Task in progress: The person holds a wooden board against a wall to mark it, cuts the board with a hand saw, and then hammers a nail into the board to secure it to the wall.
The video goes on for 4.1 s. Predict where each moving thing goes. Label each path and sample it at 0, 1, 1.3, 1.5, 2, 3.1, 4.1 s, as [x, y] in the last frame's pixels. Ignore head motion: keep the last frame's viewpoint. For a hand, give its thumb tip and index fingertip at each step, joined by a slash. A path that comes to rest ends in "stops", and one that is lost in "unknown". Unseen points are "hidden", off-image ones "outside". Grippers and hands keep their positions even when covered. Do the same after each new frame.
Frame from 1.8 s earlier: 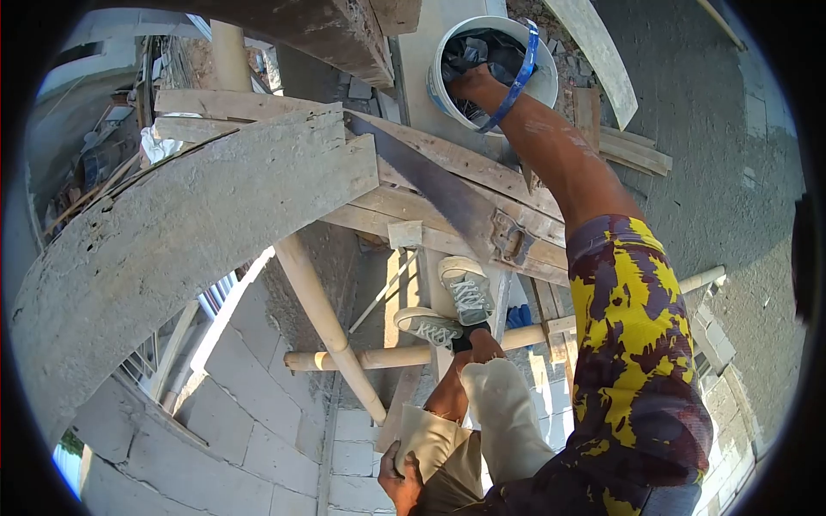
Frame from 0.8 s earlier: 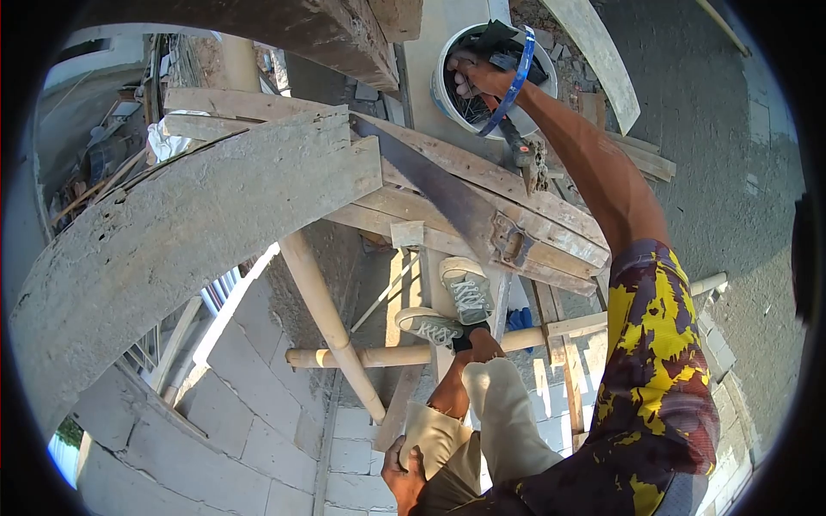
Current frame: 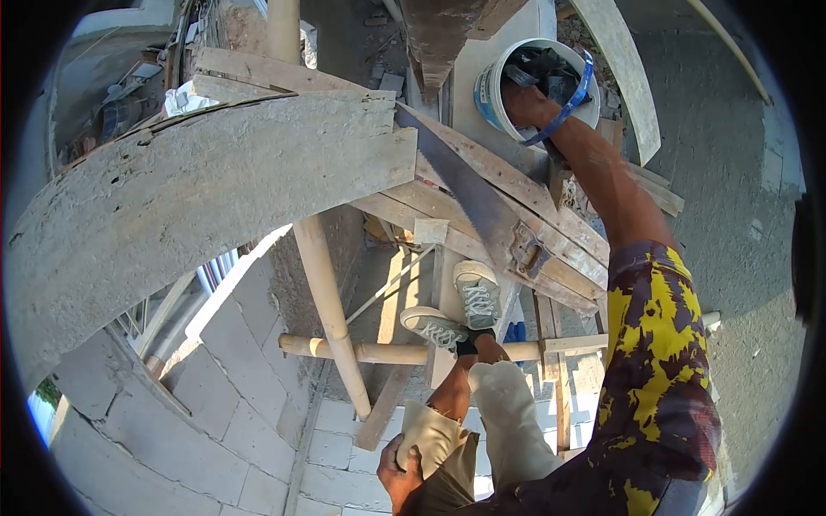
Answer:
claw hammer with orange and black handle: [578, 150] [595, 156] [686, 265] [643, 394] outside hidden hidden
left hand: [413, 451]/[399, 440] [432, 458]/[422, 449] [428, 426]/[423, 414] [470, 405]/[466, 369] [465, 472]/[490, 430] outside outside/[231, 509]
right hand: [504, 106]/[502, 102] [560, 133]/[565, 149] [627, 201]/[619, 220] [603, 318]/[598, 327] [500, 470]/[493, 460] outside outside

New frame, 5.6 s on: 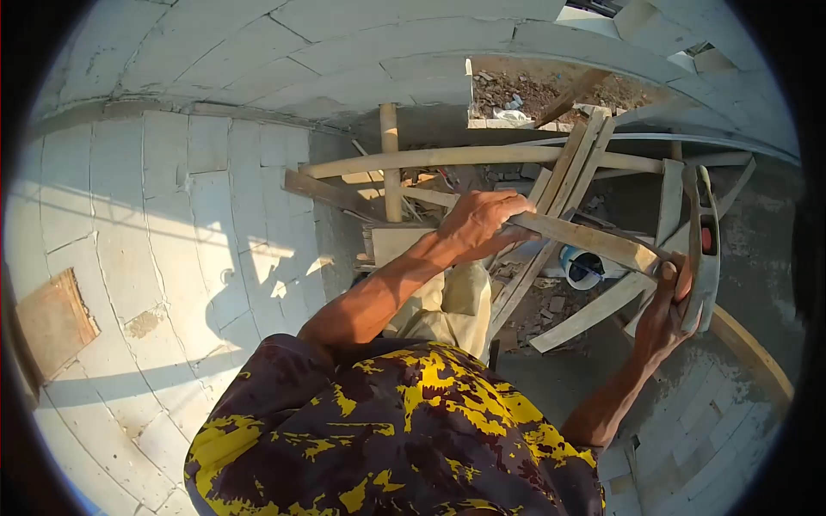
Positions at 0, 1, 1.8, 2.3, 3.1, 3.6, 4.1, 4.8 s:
wide grey wooden board: [549, 226] [471, 135] outside hidden hidden hidden hidden hidden
claw hammer with orange and black handle: [684, 277] [651, 280] hidden [744, 328] hidden hidden hidden hidden
left hand: [534, 236]/[530, 208] [278, 244]/[265, 197] [246, 84]/[321, 72] unknown
right hand: [668, 265]/[678, 252] [620, 252]/[669, 202] unknown

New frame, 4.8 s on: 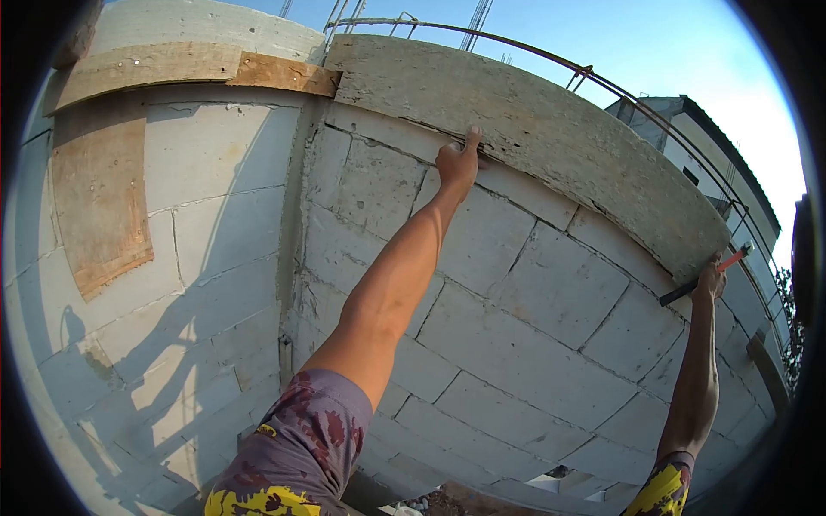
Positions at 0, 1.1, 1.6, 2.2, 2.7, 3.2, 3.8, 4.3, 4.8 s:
wide grey wooden board: [542, 129] [545, 133] [571, 139] [591, 145] [594, 148] [570, 132] [529, 118] [520, 119] [535, 121]
claw hammer with orange and black handle: [709, 275] [706, 272] [712, 258] [709, 254] [710, 258] [691, 254] [674, 152] [536, 100] [577, 108]
left hand: [478, 128]/[472, 158] [475, 128]/[474, 153] [478, 125]/[473, 154] [495, 132]/[481, 149] [638, 200]/[631, 146] [639, 202]/[633, 145] [634, 196]/[628, 148] [636, 156]/[634, 157] [625, 170]/[617, 155]
right hand: [718, 251]/[713, 260] [712, 248]/[709, 263] [716, 238]/[713, 251] [716, 235]/[714, 245] [719, 240]/[718, 248] [700, 231]/[688, 240] [667, 115]/[658, 136] [506, 81]/[526, 99] [560, 102]/[575, 118]

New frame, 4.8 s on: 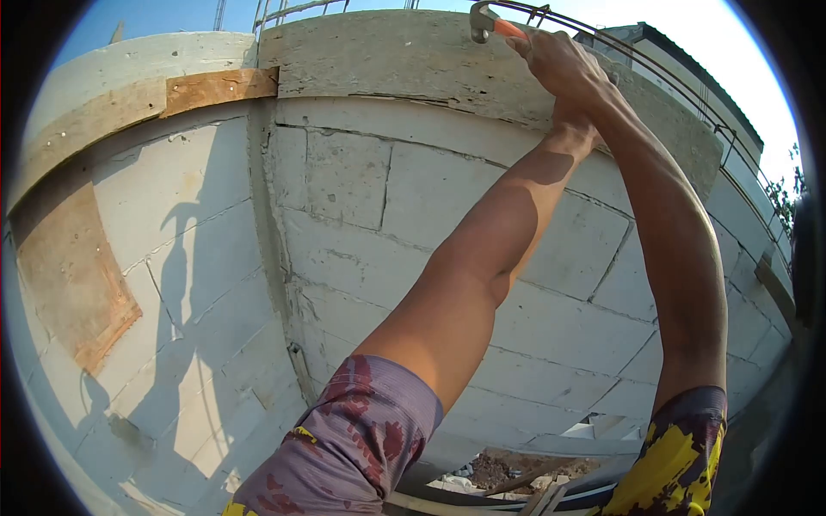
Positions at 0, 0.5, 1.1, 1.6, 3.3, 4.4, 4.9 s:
wide grey wooden board: [497, 71] [547, 88] [624, 117] hidden [501, 117] [627, 117] [625, 117]
claw hammer with orange and black handle: [542, 49] [674, 163] [664, 156] hidden [664, 201] [716, 236] [709, 217]
left hand: [606, 107]/[594, 93] [624, 135]/[612, 79] [454, 489]/[462, 492] unknown
right hand: [521, 45]/[541, 60] [654, 144]/[666, 149] [657, 147]/[666, 151] unknown

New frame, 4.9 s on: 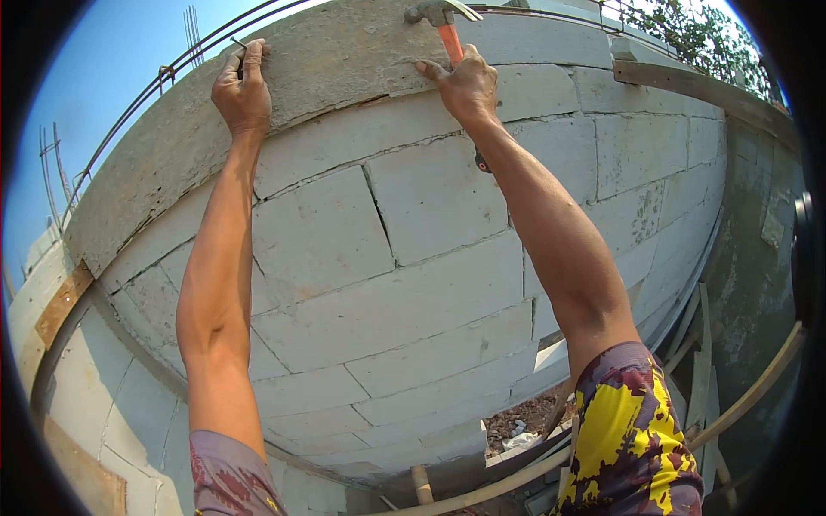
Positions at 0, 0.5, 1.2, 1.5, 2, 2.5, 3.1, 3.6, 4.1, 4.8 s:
wide grey wooden board: [230, 101] [253, 87] [264, 78] [258, 84] [259, 81] [257, 80] [254, 81] [253, 81] [240, 91] [211, 117]
claw hammer with orange and black handle: [460, 71] [473, 77] [554, 84] [553, 76] [506, 44] [567, 73] [512, 48] [571, 65] [563, 44] [478, 92]
metal nail: [239, 44] [404, 45] [422, 28] [422, 29] [423, 30] [423, 30] [425, 34] [422, 35] [420, 37] [424, 42]
left hand: [264, 44]/[270, 42] [428, 37]/[424, 27] [432, 39]/[429, 30] [432, 39]/[428, 31] [433, 40]/[429, 36] [433, 40]/[428, 36] [435, 39]/[427, 36] [435, 41]/[427, 37] [431, 41]/[426, 37] [401, 68]/[378, 27]
right hand: [418, 67]/[452, 65] [432, 64]/[466, 65] [502, 26]/[507, 12] [516, 6]/[515, 8] [493, 19]/[488, 14] outside [509, 9]/[499, 4] [548, 2]/[550, 12] outside/[544, 4] [435, 85]/[463, 82]

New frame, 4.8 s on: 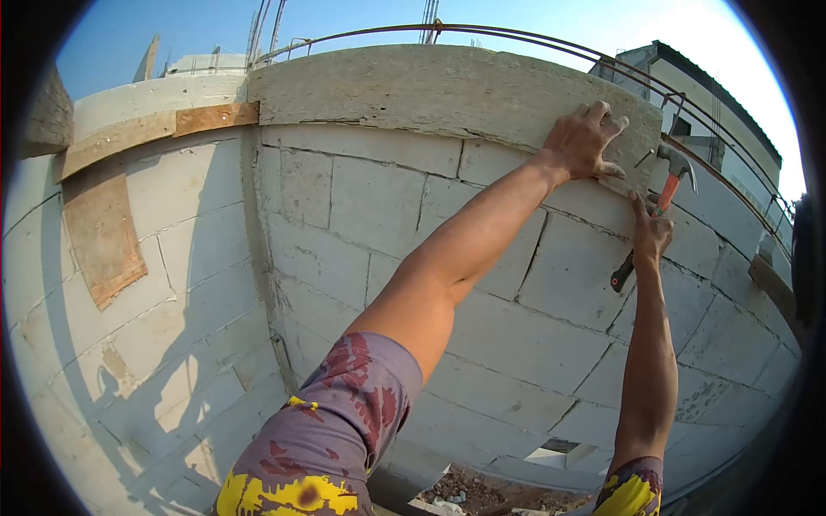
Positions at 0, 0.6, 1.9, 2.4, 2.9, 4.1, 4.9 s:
wide grey wooden board: [465, 93] [455, 88] [492, 93] [492, 93] [486, 96] [485, 94] [477, 95]
claw hammer with orange and black handle: [654, 219] [654, 214] [734, 225] [695, 197] [698, 202] [690, 210] [709, 209]
left hand: [620, 168]/[621, 126] [563, 170]/[579, 125] stops
right hand: [631, 194]/[649, 203] [632, 193]/[643, 198] [740, 192]/[735, 187] [698, 193]/[704, 192] [700, 184]/[703, 183] [696, 199]/[697, 198] [705, 199]/[707, 202]

